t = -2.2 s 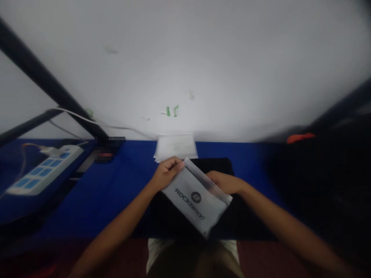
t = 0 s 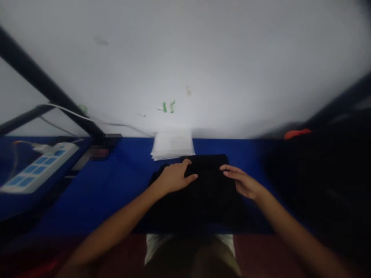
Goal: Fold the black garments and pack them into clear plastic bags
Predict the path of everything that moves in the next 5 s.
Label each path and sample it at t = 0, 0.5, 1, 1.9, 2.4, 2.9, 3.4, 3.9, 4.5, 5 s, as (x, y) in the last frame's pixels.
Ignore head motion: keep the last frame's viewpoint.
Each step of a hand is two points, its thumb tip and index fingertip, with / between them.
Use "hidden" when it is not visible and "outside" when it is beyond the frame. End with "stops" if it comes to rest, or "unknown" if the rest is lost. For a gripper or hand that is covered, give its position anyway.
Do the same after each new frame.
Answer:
black garment: (206, 180) (213, 181) (188, 185) (201, 178) (204, 192) (203, 199) stops
left hand: (198, 175)/(192, 165) (207, 180)/(213, 168) (154, 174)/(154, 167) (178, 161)/(177, 160) (182, 188)/(186, 184) (193, 201)/(197, 185) (187, 198)/(191, 175) (200, 191)/(199, 169) unknown
right hand: (223, 174)/(221, 169) (222, 186)/(214, 175) (231, 185)/(226, 178) (225, 158)/(224, 154) (226, 185)/(224, 183) (227, 210)/(229, 212) (222, 203)/(229, 207) (205, 176)/(204, 166) (206, 177)/(206, 162) (209, 175)/(207, 162)

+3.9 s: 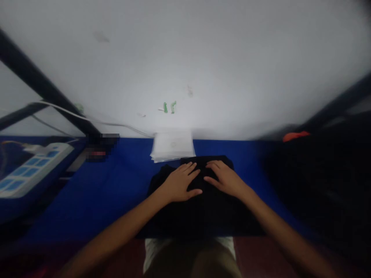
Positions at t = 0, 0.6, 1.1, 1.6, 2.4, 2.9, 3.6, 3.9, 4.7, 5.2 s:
black garment: (203, 199) (203, 199) (203, 199) (203, 199) (203, 199) (203, 199) (203, 199) (201, 199) (199, 193) (203, 183)
right hand: (206, 178)/(205, 168) (207, 179)/(206, 163) (210, 177)/(208, 163) (211, 176)/(209, 164) (211, 176)/(208, 164) (211, 176)/(208, 164) (221, 193)/(215, 173) (240, 230)/(228, 203) (228, 173)/(228, 171) (229, 162)/(225, 159)

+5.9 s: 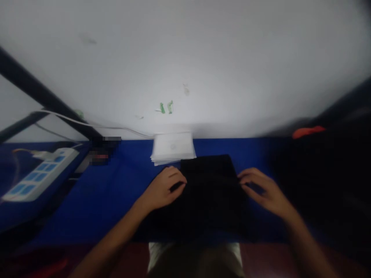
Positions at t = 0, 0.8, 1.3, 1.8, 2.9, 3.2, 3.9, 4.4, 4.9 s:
frosted ROCKBROS plastic bag: (173, 146) (173, 146) (173, 146) (173, 146) (173, 146) (173, 146) (167, 163) (170, 188) (179, 188)
black garment: (209, 191) (190, 195) (207, 193) (221, 191) (213, 186) (204, 181) (209, 181) (205, 183) (210, 184)
left hand: (184, 185)/(187, 184) (158, 187)/(154, 183) (198, 190)/(197, 183) (210, 192)/(203, 172) (204, 186)/(201, 170) (189, 160)/(189, 156) (174, 161)/(179, 157) (189, 180)/(181, 185) (209, 193)/(197, 196)
right hand: (244, 187)/(240, 185) (220, 190)/(220, 191) (227, 182)/(218, 180) (246, 187)/(245, 187) (231, 197)/(210, 182) (209, 190)/(204, 178) (217, 183)/(215, 172) (208, 181)/(206, 172) (202, 192)/(198, 185)

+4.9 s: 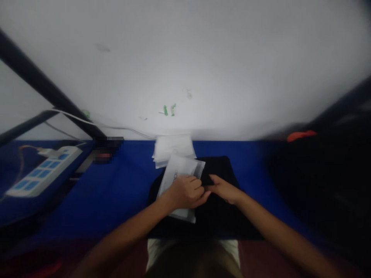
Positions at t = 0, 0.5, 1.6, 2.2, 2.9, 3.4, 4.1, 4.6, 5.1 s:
frosted ROCKBROS plastic bag: (180, 186) (182, 173) (184, 172) (185, 174) (192, 177) (193, 185) (206, 181) (207, 165) (207, 168)
black garment: (209, 184) (206, 185) (201, 178) (202, 176) (197, 179) (195, 186) (205, 181) (207, 166) (209, 171)
left hand: (208, 191)/(197, 194) (192, 206)/(190, 203) (196, 200)/(197, 200) (196, 204)/(196, 204) (206, 204)/(207, 198) (183, 168)/(181, 161) (199, 183)/(199, 176) (191, 156)/(190, 156) (200, 174)/(200, 189)
right hand: (202, 190)/(198, 184) (201, 171)/(200, 167) (197, 169)/(199, 157) (199, 185)/(197, 161) (198, 174)/(200, 163) (203, 181)/(200, 172) (206, 170)/(197, 172) (208, 172)/(205, 169) (205, 180)/(208, 187)

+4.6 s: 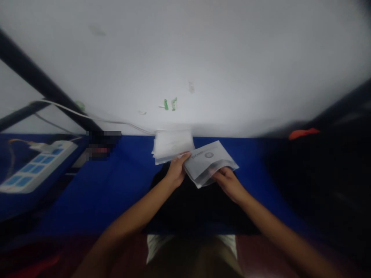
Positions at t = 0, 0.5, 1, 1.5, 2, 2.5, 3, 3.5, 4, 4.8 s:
frosted ROCKBROS plastic bag: (209, 161) (208, 165) (208, 162) (209, 162) (208, 160) (208, 159) (204, 161) (214, 142) stops
black garment: (202, 203) (202, 203) (202, 203) (202, 203) (202, 203) (202, 203) (202, 203) (202, 203) (202, 203) (203, 190)
left hand: (192, 153)/(191, 153) (202, 171)/(201, 186) (200, 173)/(197, 179) (200, 169)/(196, 176) (199, 169)/(192, 177) (194, 167)/(187, 174) (195, 168)/(188, 176) (199, 170)/(198, 179) (204, 207)/(203, 202) (163, 212)/(170, 210)
right hand: (210, 169)/(206, 165) (206, 177)/(209, 183) (205, 174)/(205, 186) (205, 183)/(201, 181) (206, 176)/(206, 181) (233, 169)/(237, 174) (213, 168)/(206, 157) (219, 146)/(212, 139) (211, 164)/(209, 151) (241, 216)/(236, 215)

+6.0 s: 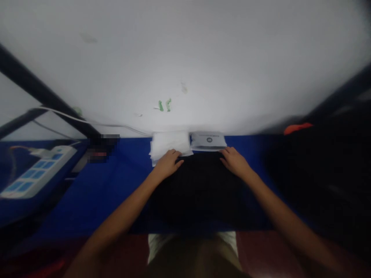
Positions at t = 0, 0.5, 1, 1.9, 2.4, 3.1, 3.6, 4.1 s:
black garment: (201, 179) (203, 176) (198, 186) (196, 190) (212, 185) (203, 174) stops
left hand: (182, 160)/(182, 157) (180, 169)/(181, 168) (170, 190)/(171, 188) (184, 184)/(185, 177) (200, 182)/(195, 171) (195, 164)/(191, 153) (173, 160)/(174, 156) (165, 153)/(169, 146)
right hand: (222, 157)/(219, 153) (233, 170)/(229, 168) (229, 191)/(230, 195) (184, 189)/(176, 175) (247, 187)/(233, 182) (210, 184)/(200, 168) (208, 179)/(206, 167) (210, 178)/(208, 166)

